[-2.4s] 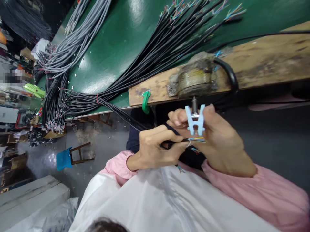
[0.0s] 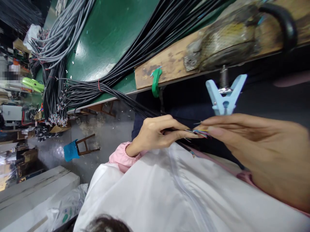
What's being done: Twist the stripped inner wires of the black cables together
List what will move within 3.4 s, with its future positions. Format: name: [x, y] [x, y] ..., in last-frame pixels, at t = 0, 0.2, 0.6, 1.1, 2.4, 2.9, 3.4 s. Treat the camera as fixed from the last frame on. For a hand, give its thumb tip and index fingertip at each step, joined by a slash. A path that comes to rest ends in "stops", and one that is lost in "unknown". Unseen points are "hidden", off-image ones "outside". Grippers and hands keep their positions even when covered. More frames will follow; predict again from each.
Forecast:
black cable with stripped colored wires: [189, 131] [190, 130] [189, 129] [181, 122] [187, 124] [188, 125] [194, 131]
left hand: [204, 140]/[187, 134] [202, 139]/[187, 133] [200, 139]/[188, 133] [199, 130]/[181, 129] [200, 135]/[187, 130] [198, 129]/[201, 118] [177, 131]/[193, 142]
right hand: [199, 129]/[197, 125] [201, 129]/[199, 128] [197, 130]/[202, 128] [188, 133]/[186, 137] [193, 123]/[188, 122] [197, 124]/[194, 126] [201, 127]/[197, 133]

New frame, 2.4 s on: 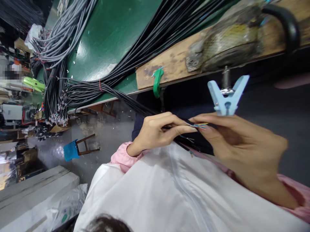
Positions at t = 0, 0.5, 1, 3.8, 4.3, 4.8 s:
black cable with stripped colored wires: [188, 125] [190, 126] [195, 132] hidden hidden hidden
left hand: [202, 135]/[188, 131] [199, 129]/[202, 119] [178, 132]/[194, 143] unknown
right hand: [194, 124]/[190, 122] [198, 125]/[195, 126] [203, 128]/[199, 134] [165, 136]/[165, 140] [163, 138]/[162, 140] [160, 136]/[160, 140]

